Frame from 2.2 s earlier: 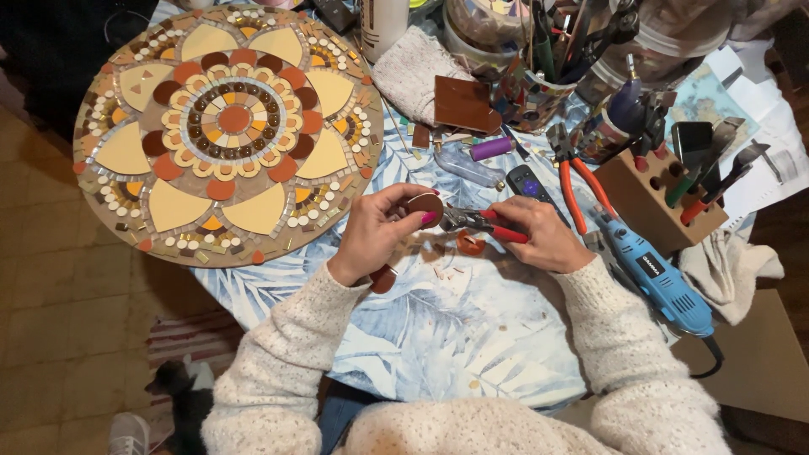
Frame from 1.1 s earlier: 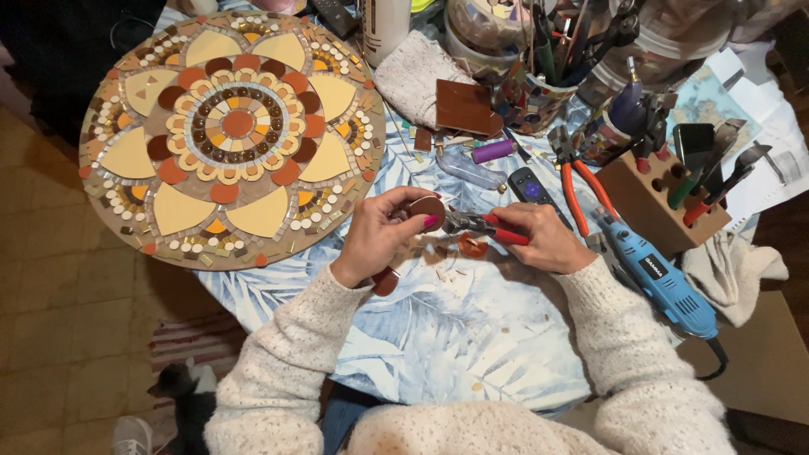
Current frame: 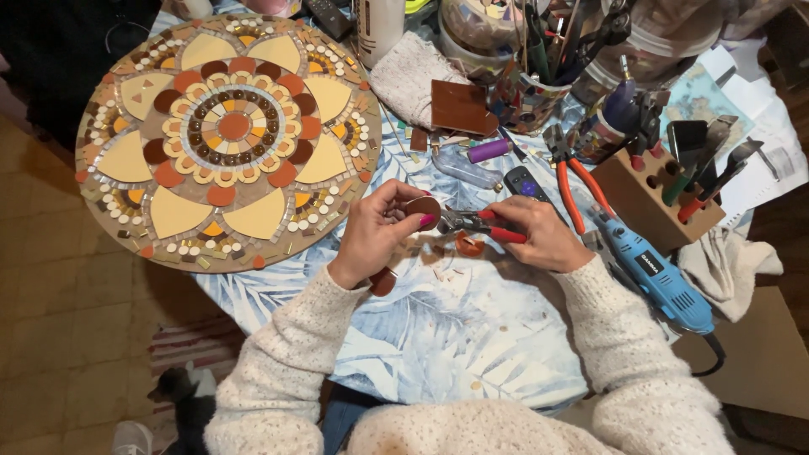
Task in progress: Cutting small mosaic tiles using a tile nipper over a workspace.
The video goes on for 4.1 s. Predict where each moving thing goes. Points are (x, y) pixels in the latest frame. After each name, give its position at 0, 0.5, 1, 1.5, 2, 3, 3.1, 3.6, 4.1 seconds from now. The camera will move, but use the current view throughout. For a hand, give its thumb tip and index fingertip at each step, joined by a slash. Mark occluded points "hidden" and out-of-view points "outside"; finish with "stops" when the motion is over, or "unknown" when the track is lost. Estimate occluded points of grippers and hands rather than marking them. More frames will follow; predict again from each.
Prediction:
red-handled tile nipper: (477, 222) (479, 218) (480, 218) (481, 221) (484, 220) (540, 171) (539, 173) (538, 175) (522, 190)
rounded brown tile piece: (423, 212) (423, 206) (424, 205) (426, 208) (427, 207) (422, 191) (422, 192) (415, 195) (428, 197)
left hand: (421, 218)/(423, 199) (421, 208)/(419, 190) (424, 206)/(418, 192) (428, 211)/(422, 196) (428, 210)/(423, 192) (374, 175)/(411, 177) (378, 175)/(412, 178) (406, 199)/(410, 182) (418, 208)/(418, 183)
right hand: (497, 236)/(488, 210) (498, 233)/(492, 209) (508, 236)/(491, 210) (507, 235)/(491, 210) (507, 234)/(494, 211) (533, 204)/(515, 195) (533, 204)/(515, 195) (531, 206)/(513, 199) (521, 227)/(501, 211)

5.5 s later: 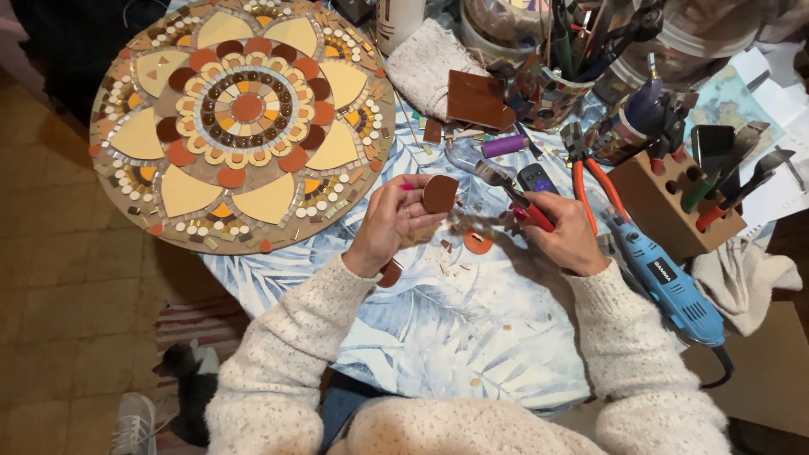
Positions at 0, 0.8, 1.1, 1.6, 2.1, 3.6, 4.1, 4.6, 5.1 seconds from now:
red-handled tile nipper: (514, 196) (513, 203) (500, 204) (496, 207) (496, 215) stops
left hand: (399, 180)/(429, 181) (420, 193)/(422, 181) (424, 198)/(423, 171) (426, 198)/(427, 183) (428, 196)/(421, 180) (435, 201)/(433, 185) (436, 202)/(435, 184) stops
right hand: (526, 225)/(520, 199) (520, 225)/(516, 201) (514, 228)/(512, 206) (511, 230)/(511, 206) (511, 233)/(507, 209) stops

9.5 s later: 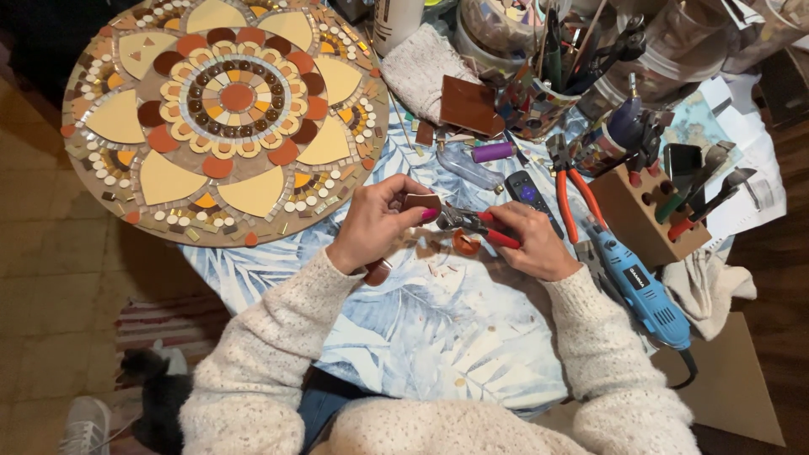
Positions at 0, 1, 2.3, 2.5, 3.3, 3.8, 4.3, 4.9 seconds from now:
red-handled tile nipper: (477, 224) (478, 226) (479, 226) (476, 223) (477, 222) (488, 212) (497, 202) (497, 198)
rounded brown tile piece: (422, 207) (422, 208) (423, 208) (422, 204) (423, 205) (414, 199) (413, 192) (411, 201)
left hand: (424, 211)/(428, 197) (425, 213)/(431, 199) (426, 213)/(433, 199) (427, 209)/(432, 194) (429, 208)/(432, 194) (419, 198)/(422, 184) (428, 211)/(427, 183) (410, 184)/(419, 186)
right hand: (492, 238)/(487, 212) (494, 241)/(488, 215) (491, 240)/(490, 220) (491, 241)/(486, 213) (493, 239)/(486, 214) (495, 229)/(493, 206) (482, 230)/(472, 219) (489, 221)/(484, 211)

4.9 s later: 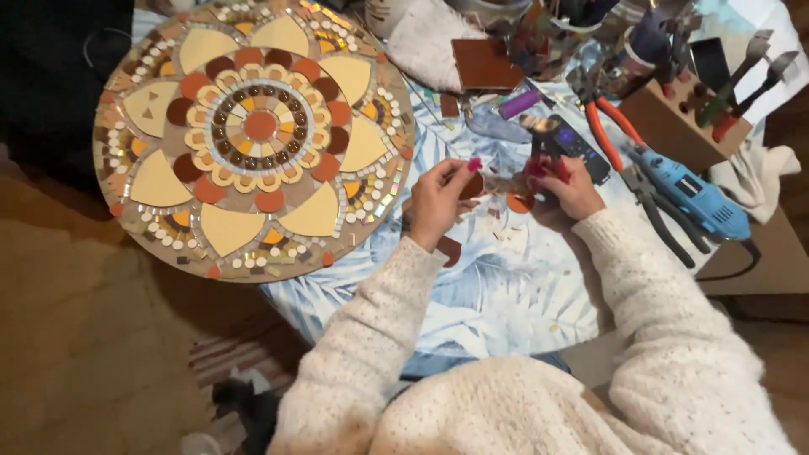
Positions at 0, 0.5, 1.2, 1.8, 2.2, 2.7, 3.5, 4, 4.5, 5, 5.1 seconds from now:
red-handled tile nipper: (544, 154) (547, 134) (525, 170) (526, 170) (523, 171) (525, 171) (523, 173) (541, 144) (597, 103) stops
rounded brown tile piece: (469, 185) (463, 167) (468, 170) (474, 170) (476, 171) (477, 172) (479, 174) (472, 168) stops
left hand: (466, 168)/(471, 167) (469, 174)/(461, 157) (471, 173)/(467, 161) (478, 174)/(476, 164) (480, 174)/(477, 164) (481, 176)/(477, 163) (482, 179)/(481, 164) (460, 161)/(469, 156) (410, 153)/(452, 158) stops
right hand: (541, 179)/(533, 171) (542, 165)/(528, 162) (545, 181)/(536, 161) (546, 184)/(534, 161) (545, 185)/(532, 160) (545, 181)/(537, 164) (547, 186)/(532, 157) (550, 163)/(546, 144) (588, 125)/(567, 128) stops

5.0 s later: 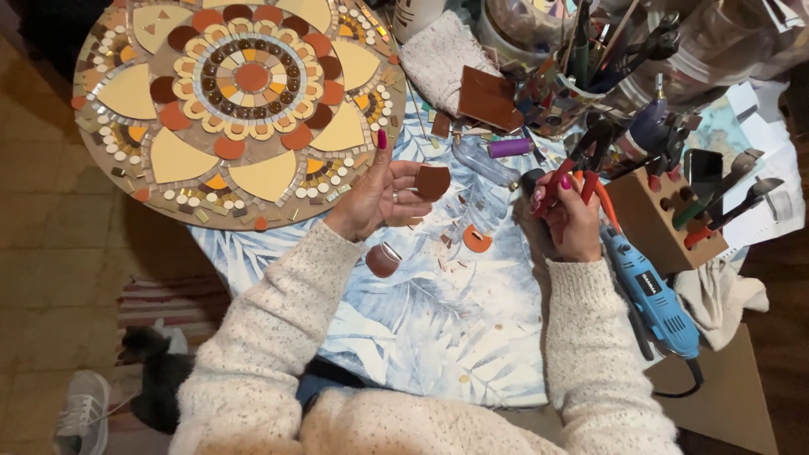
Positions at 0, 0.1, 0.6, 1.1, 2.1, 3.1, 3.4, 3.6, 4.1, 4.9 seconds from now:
red-handled tile nipper: (579, 164) (579, 163) (578, 163) (569, 170) (502, 199) (529, 221) (514, 218) (527, 212) (494, 214) (494, 213)
rounded brown tile piece: (432, 182) (432, 182) (433, 183) (430, 182) (439, 195) (438, 184) (435, 184) (442, 188) (449, 191) (449, 195)
left hand: (378, 143)/(425, 169) (379, 143)/(427, 170) (381, 144)/(428, 168) (404, 157)/(426, 165) (432, 202)/(445, 180) (436, 188)/(445, 170) (436, 187)/(447, 165) (439, 193)/(444, 171) (448, 195)/(453, 175) (448, 198)/(452, 180)
right hand: (563, 183)/(545, 180) (564, 184)/(544, 180) (563, 183)/(543, 179) (555, 185)/(541, 179) (509, 230)/(538, 195) (508, 240)/(517, 220) (513, 250)/(514, 218) (522, 231)/(521, 200) (508, 243)/(506, 212) (510, 239)/(505, 214)

